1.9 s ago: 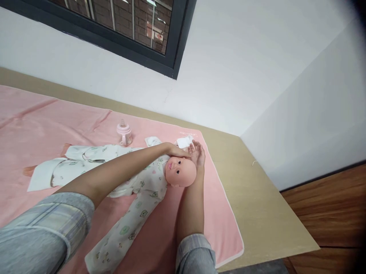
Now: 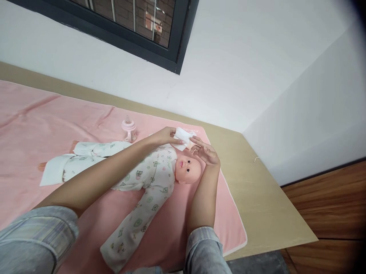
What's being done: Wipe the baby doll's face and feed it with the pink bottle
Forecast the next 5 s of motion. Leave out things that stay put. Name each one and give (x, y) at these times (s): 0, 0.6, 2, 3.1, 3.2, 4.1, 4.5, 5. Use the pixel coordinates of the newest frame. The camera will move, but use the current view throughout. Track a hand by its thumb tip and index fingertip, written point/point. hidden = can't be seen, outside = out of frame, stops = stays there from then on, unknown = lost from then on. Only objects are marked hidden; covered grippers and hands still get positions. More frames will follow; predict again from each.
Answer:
white wipe: (182, 138) (175, 142) (176, 161) (181, 158) (181, 159) (182, 159) (180, 163) (177, 160)
left hand: (186, 144)/(187, 138) (182, 147)/(181, 144) (176, 162)/(174, 162) (180, 158)/(183, 159) (181, 158)/(183, 159) (181, 158)/(181, 162) (179, 163)/(179, 165) (177, 161)/(179, 160)
right hand: (203, 147)/(191, 140) (196, 153)/(183, 148) (193, 149)/(188, 146) stops

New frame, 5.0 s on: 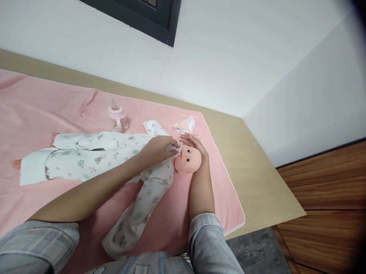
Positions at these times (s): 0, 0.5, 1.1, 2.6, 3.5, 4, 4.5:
white wipe: (176, 149) (179, 146) (181, 151) (167, 133) (189, 117) (187, 123) (187, 123)
left hand: (175, 151)/(177, 149) (177, 148)/(179, 149) (180, 151)/(178, 153) (161, 133)/(165, 132) (103, 97)/(101, 93) (108, 113)/(105, 99) unknown
right hand: (190, 136)/(186, 133) (190, 136)/(186, 134) (190, 136)/(186, 134) (176, 134)/(170, 138) (191, 121)/(190, 115) (201, 128)/(199, 126) (194, 140)/(203, 132)

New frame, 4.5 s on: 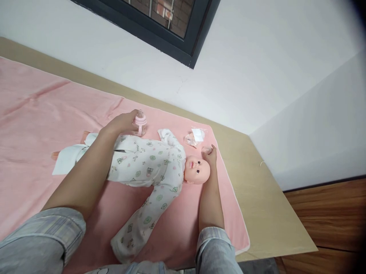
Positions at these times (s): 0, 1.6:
clear bottle cap: (207, 151) (196, 133)
right hand: (203, 152)/(211, 144) (181, 143)/(199, 119)

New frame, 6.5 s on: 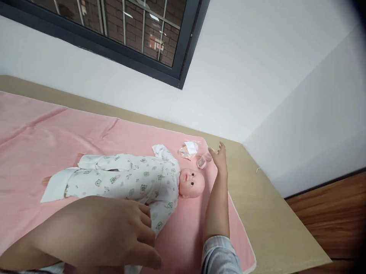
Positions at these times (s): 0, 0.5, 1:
clear bottle cap: (210, 156) (211, 153) (215, 149)
right hand: (211, 148)/(220, 142) (205, 158)/(215, 145) (207, 153)/(218, 142)

